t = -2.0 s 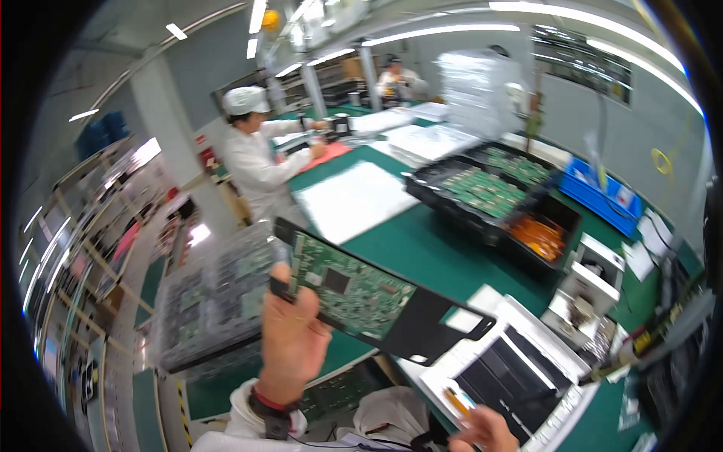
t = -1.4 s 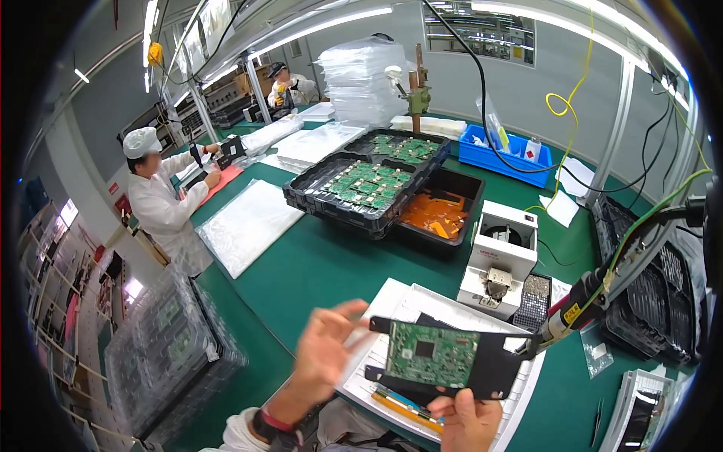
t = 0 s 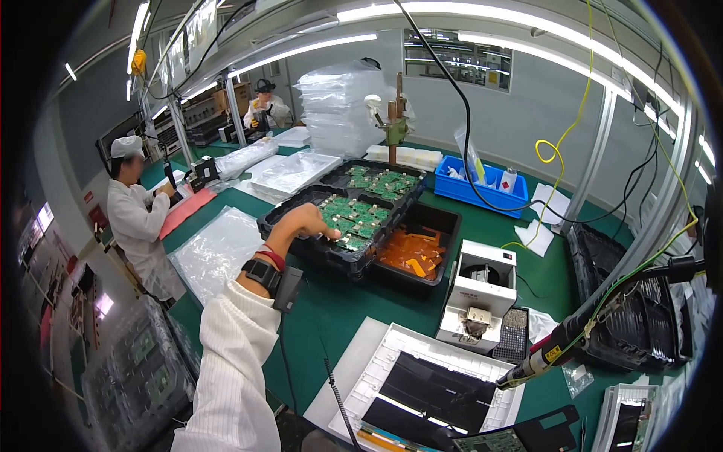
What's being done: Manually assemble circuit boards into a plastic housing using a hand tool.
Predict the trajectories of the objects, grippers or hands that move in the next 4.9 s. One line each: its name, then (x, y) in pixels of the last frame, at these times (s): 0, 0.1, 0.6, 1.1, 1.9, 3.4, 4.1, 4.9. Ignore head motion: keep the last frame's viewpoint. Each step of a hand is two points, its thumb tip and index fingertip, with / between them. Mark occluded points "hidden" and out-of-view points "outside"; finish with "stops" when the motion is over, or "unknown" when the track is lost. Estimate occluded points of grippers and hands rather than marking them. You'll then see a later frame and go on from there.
black plate with green circuit board: (520, 436) (525, 444) (543, 438) (547, 432) (552, 423) (548, 438) outside (440, 395)
small green circuit board: hidden hidden (403, 365) (445, 366) (498, 363) (487, 356) stops
white plastic housing with black display panel: (429, 395) (429, 395) (429, 395) (429, 395) (429, 395) (434, 388) (408, 388) (392, 389)
left hand: (333, 235)/(313, 233) (340, 228)/(327, 233) (416, 345)/(423, 344) (488, 362)/(490, 360) (520, 360)/(517, 350) (389, 369)/(382, 363) (347, 367)/(338, 370) (386, 450)/(387, 437)
right hand: outside/(530, 447) outside/(540, 445) (572, 433)/(565, 425) (576, 435)/(569, 441) (574, 423)/(568, 421) (570, 431)/(563, 441) outside (462, 390)/(457, 390)

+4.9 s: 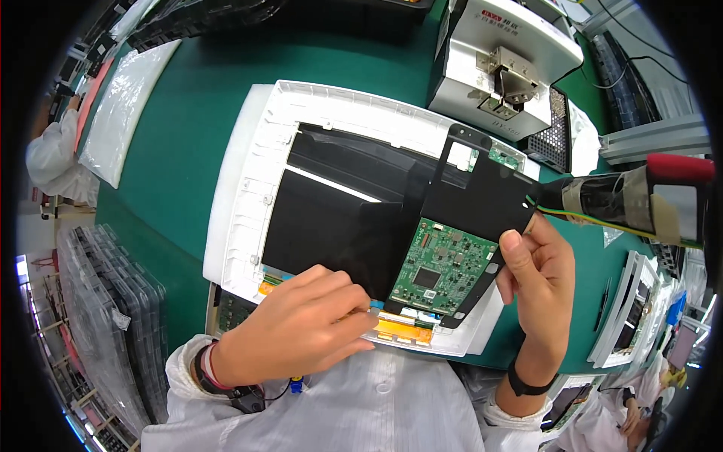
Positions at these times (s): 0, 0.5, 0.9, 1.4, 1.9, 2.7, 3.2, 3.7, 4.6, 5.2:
black plate with green circuit board: (463, 232) (460, 228) (498, 218) (510, 209) (487, 218) (454, 231) stops
left hand: (368, 350)/(366, 326) (364, 338)/(368, 318) (386, 315)/(392, 306) (405, 317)/(409, 312) (364, 328)/(371, 322) (367, 327)/(367, 319) (366, 327)/(366, 317) (369, 323)/(367, 315) (362, 319)/(369, 311) (362, 323)/(370, 316)
right hand: (513, 227)/(495, 221) (505, 222)/(491, 225) (535, 214)/(526, 202) (532, 204)/(550, 141) (521, 210)/(526, 164) (499, 217)/(504, 176) (494, 214)/(502, 173) (493, 210)/(499, 170) (491, 217)/(497, 174) (493, 215)/(501, 177)

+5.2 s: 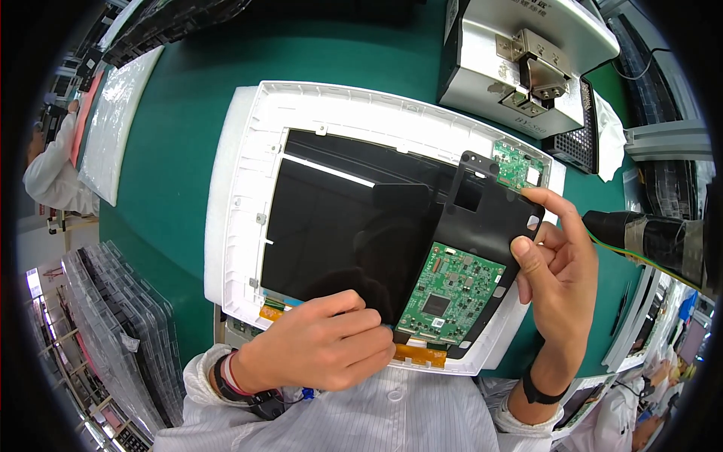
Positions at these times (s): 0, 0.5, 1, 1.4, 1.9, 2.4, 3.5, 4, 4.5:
black plate with green circuit board: (470, 255) (467, 247) (463, 249) (459, 250) (458, 246) (457, 243) (458, 247) (463, 253) (469, 259)
left hand: (372, 350)/(380, 345) (378, 342)/(384, 337) (393, 354)/(415, 323) (402, 287)/(439, 206) (400, 236)/(441, 161) (392, 196)/(442, 140) (393, 195)/(443, 137) (418, 182)/(457, 137) (415, 197)/(447, 134)
right hand: (516, 240)/(526, 193) (511, 221)/(521, 178) (512, 233)/(529, 194) (509, 223)/(527, 184) (505, 220)/(524, 184) (494, 209)/(517, 179) (496, 211)/(522, 176) (541, 258)/(556, 245) (560, 272)/(576, 260)

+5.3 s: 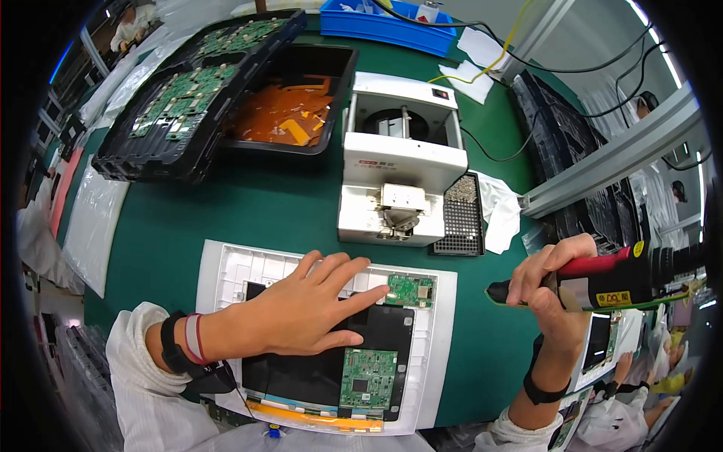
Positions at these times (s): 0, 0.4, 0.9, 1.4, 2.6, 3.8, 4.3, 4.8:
red and black electric screwdriver: (599, 280) (615, 249) (624, 255) (633, 260) (591, 243) (537, 229) (546, 232) (530, 276)
left hand: (366, 337)/(387, 288) (416, 336)/(429, 289) (453, 314)/(442, 277) (370, 310)/(383, 282) (339, 320)/(367, 291) (332, 316)/(356, 287) (368, 323)/(394, 287) (361, 322)/(386, 290)
right hand: (531, 296)/(555, 254) (559, 241)/(581, 228) (562, 245)/(581, 238) (589, 238)/(606, 231) (540, 214)/(562, 208) (474, 207)/(509, 202) (476, 208)/(509, 205) (473, 251)/(499, 246)

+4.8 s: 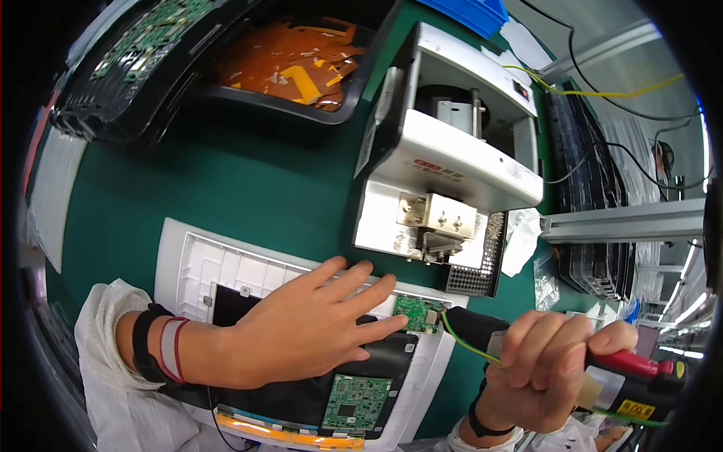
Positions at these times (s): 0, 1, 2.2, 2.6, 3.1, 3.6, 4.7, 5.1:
red and black electric screwdriver: (616, 382) (557, 388) (616, 395) (634, 338) (622, 316) (618, 314) (616, 314) (621, 304)
left hand: (365, 354)/(404, 318) (361, 356)/(394, 320) (366, 344)/(401, 315) stops
right hand: (579, 349)/(600, 342) (506, 339)/(538, 337) (569, 356)/(602, 341) (596, 290)/(620, 284) (570, 266)/(599, 264) (564, 262)/(593, 263) (564, 269)/(592, 269) (564, 260)/(593, 262)

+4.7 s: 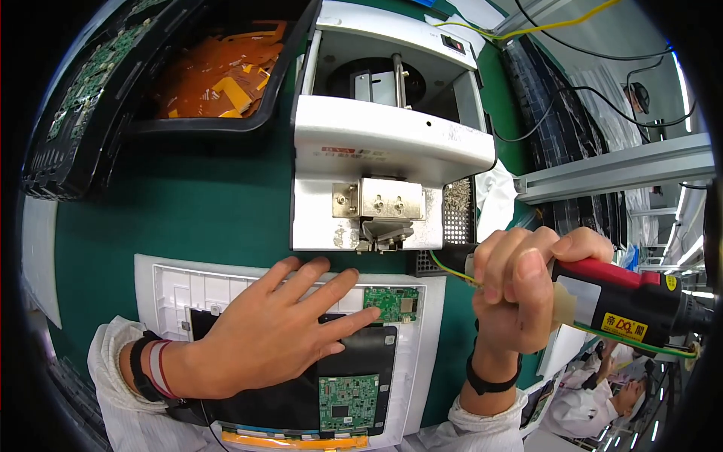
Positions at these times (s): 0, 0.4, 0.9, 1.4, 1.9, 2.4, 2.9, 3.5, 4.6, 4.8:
red and black electric screwdriver: (604, 303) (610, 289) (637, 346) (612, 359) (586, 370) hidden hidden (612, 319) (610, 316) (616, 400)
right hand: (527, 254)/(569, 246) (527, 243)/(568, 237) (590, 299)/(617, 287) (538, 332)/(570, 322) (529, 329)/(559, 314) (513, 311)/(544, 310) (523, 311)/(560, 305) (542, 263)/(579, 253) (545, 264)/(582, 254) (569, 369)/(603, 348)

